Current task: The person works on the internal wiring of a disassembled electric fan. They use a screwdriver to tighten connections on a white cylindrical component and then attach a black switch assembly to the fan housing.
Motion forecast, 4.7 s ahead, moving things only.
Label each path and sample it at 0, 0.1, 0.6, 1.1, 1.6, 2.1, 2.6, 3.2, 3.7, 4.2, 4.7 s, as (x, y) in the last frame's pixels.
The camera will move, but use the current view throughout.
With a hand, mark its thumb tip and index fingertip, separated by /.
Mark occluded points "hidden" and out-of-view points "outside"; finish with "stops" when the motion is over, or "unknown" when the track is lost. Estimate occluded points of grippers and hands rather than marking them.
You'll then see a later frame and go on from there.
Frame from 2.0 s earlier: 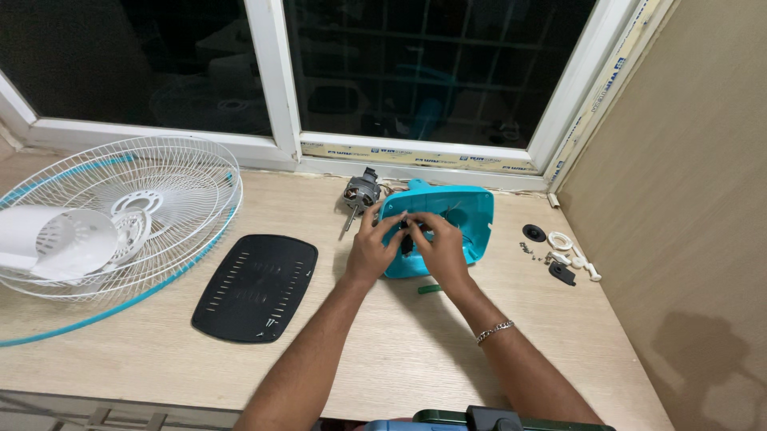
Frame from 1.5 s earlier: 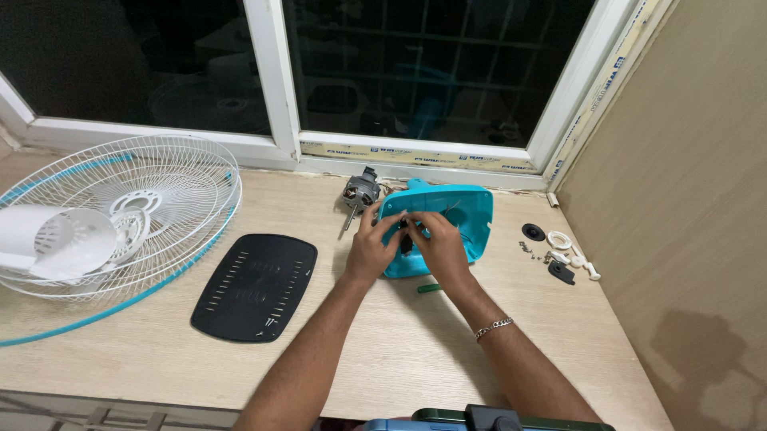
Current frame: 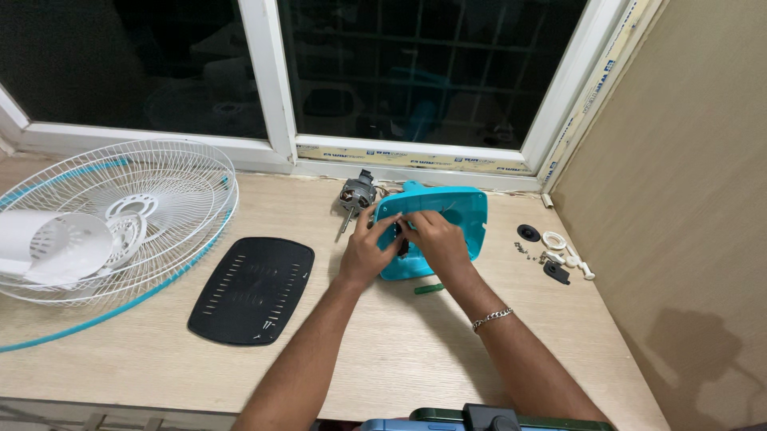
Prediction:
left hand: (404, 239)/(401, 215) (403, 238)/(400, 214) (402, 237)/(397, 209) (400, 235)/(395, 211) (399, 236)/(395, 210) (397, 237)/(393, 210) (397, 237)/(392, 209) (399, 237)/(392, 209) (394, 207)/(371, 182) (456, 364)/(482, 321) outside/(524, 379)
right hand: (402, 228)/(409, 220) (402, 225)/(410, 220) (401, 224)/(412, 221) (401, 220)/(412, 223) (400, 220)/(413, 223) (399, 225)/(409, 222) (400, 222)/(409, 220) (397, 219)/(408, 226) (406, 216)/(424, 230) stops

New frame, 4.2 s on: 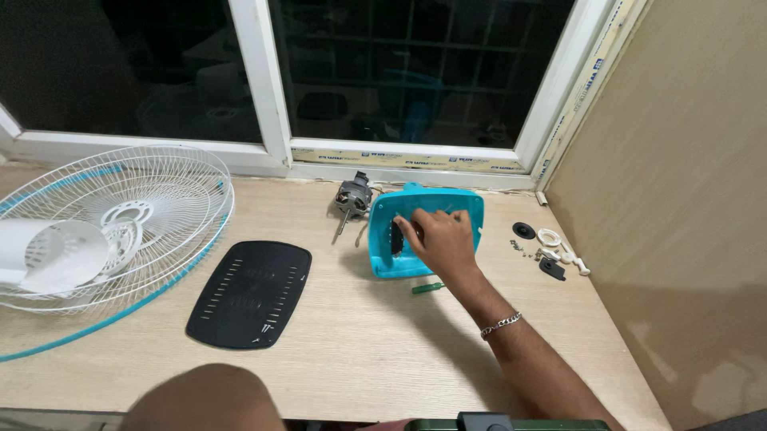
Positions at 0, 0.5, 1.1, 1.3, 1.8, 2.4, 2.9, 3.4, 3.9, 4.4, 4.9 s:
green-handled screwdriver: (428, 287) (428, 287) (422, 290) (428, 288) (440, 270) (433, 215) (424, 238) (428, 244) stops
left hand: (445, 360)/(472, 316) outside/(511, 372) (450, 222)/(444, 200) (405, 225)/(401, 211) (403, 225)/(399, 211) (399, 226)/(399, 212) stops
right hand: (400, 223)/(417, 235) (405, 226)/(420, 234) (421, 292)/(420, 266) (434, 301)/(424, 283) (431, 279)/(427, 268) (428, 223)/(428, 211) (416, 242)/(426, 230) (420, 245)/(427, 236) (417, 246)/(424, 238) stops

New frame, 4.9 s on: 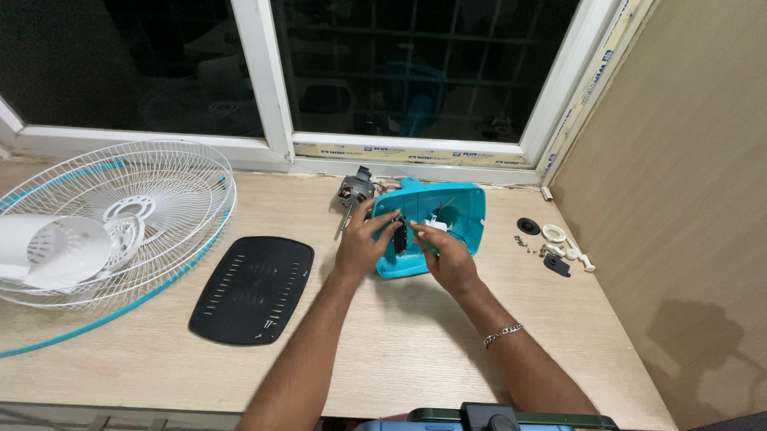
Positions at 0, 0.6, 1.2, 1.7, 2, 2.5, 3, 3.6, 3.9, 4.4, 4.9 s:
green-handled screwdriver: (424, 241) (424, 242) (412, 237) (402, 233) stops
right hand: (419, 242)/(423, 233) (418, 239)/(423, 231) (411, 246)/(405, 231) (407, 255)/(396, 249) (409, 251)/(402, 243) (407, 254)/(398, 247) (408, 252)/(398, 247) (406, 260)/(397, 254) (408, 254)/(400, 245) (405, 248)/(401, 245) (398, 262)/(394, 255)

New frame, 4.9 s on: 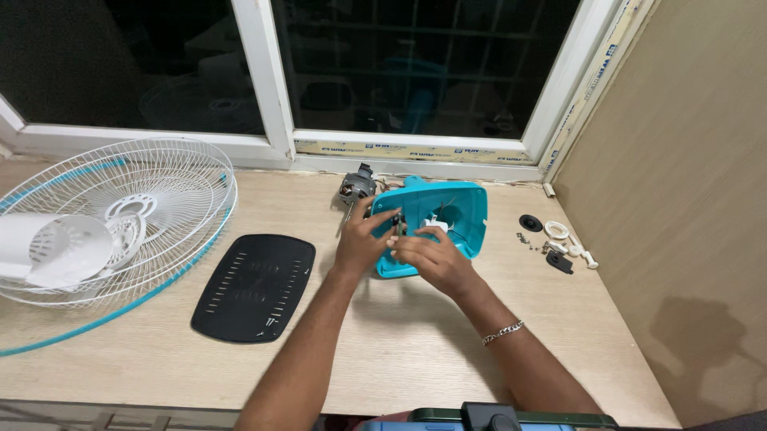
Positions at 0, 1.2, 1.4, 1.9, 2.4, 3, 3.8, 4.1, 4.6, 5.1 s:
green-handled screwdriver: (401, 232) (424, 227) (423, 228) (426, 228) (430, 234) (426, 235) (426, 236) (421, 230) (419, 220) (414, 219)
right hand: (401, 259)/(397, 252) (423, 232)/(434, 231) (423, 227)/(434, 233) (428, 231)/(431, 227) (426, 231)/(428, 223) (420, 235)/(423, 227) (421, 236)/(424, 229) (420, 234)/(430, 237) (418, 222)/(420, 225) (422, 225)/(425, 225)

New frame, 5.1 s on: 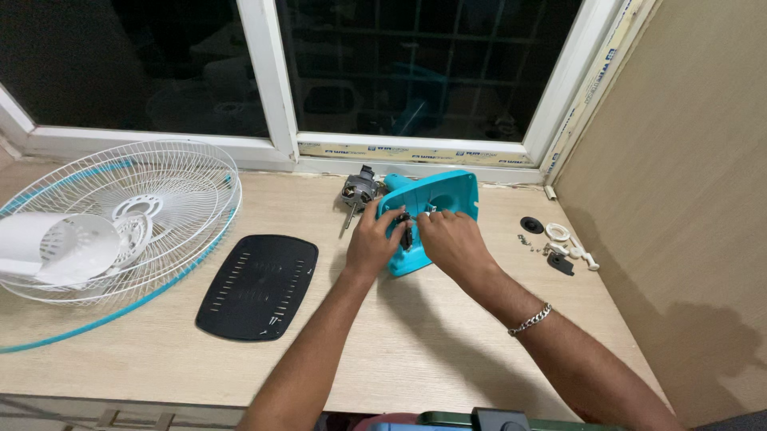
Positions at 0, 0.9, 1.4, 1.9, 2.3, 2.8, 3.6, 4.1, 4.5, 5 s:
green-handled screwdriver: (418, 220) (416, 217) (416, 216) (415, 219) (443, 294) (442, 307) stops
left hand: (409, 224)/(403, 209) (408, 222)/(403, 208) (405, 220)/(403, 205) (406, 222)/(401, 202) (404, 227)/(399, 208) (388, 229)/(384, 208) (391, 248)/(386, 239) (391, 254)/(385, 239) (393, 254)/(385, 238) (355, 234)/(340, 228)
right hand: (426, 227)/(429, 227) (420, 224)/(430, 229) (416, 216)/(412, 228) (421, 221)/(419, 235) (427, 280)/(428, 275) (414, 254)/(417, 245) (402, 246)/(402, 238) (401, 246)/(401, 237) (401, 247)/(403, 233) (408, 236)/(411, 232)

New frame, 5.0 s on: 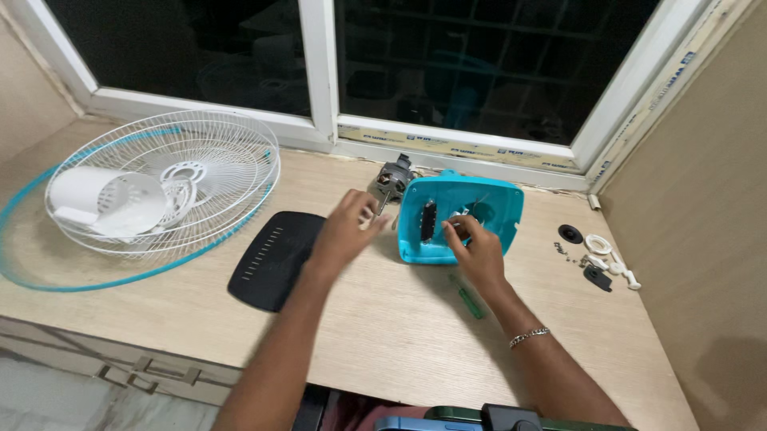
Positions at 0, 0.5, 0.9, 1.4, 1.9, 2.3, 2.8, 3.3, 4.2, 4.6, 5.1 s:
teal fan base housing: (459, 219) (459, 219) (459, 219) (459, 219) (459, 219) (459, 219) (463, 219) (464, 214) (466, 215) (468, 214) (473, 205)
black switch assembly: (428, 221) (428, 221) (428, 221) (428, 221) (428, 221) (428, 221) (428, 221) (433, 214) (437, 215) (439, 215) (443, 206)
small silver screw: (332, 249) (332, 255) (340, 253) (341, 240) (419, 221) (457, 221) (441, 242) (438, 246) (434, 241) (437, 238) (446, 231)
left hand: (390, 219)/(376, 212) (331, 261)/(332, 249) (336, 257)/(340, 250) (342, 245)/(341, 238) (417, 231)/(413, 220) (436, 223)/(428, 210) (437, 238)/(411, 209) (432, 231)/(421, 209) (434, 231)/(422, 211) (436, 230)/(422, 212) (442, 223)/(432, 206)
right hand: (443, 228)/(446, 224) (377, 247)/(379, 242) (357, 261)/(361, 257) (360, 247)/(359, 237) (425, 229)/(419, 216) (462, 225)/(459, 215) (449, 247)/(441, 238) (441, 250)/(437, 245) (437, 243)/(434, 243) (438, 243)/(437, 238) (445, 243)/(447, 231)

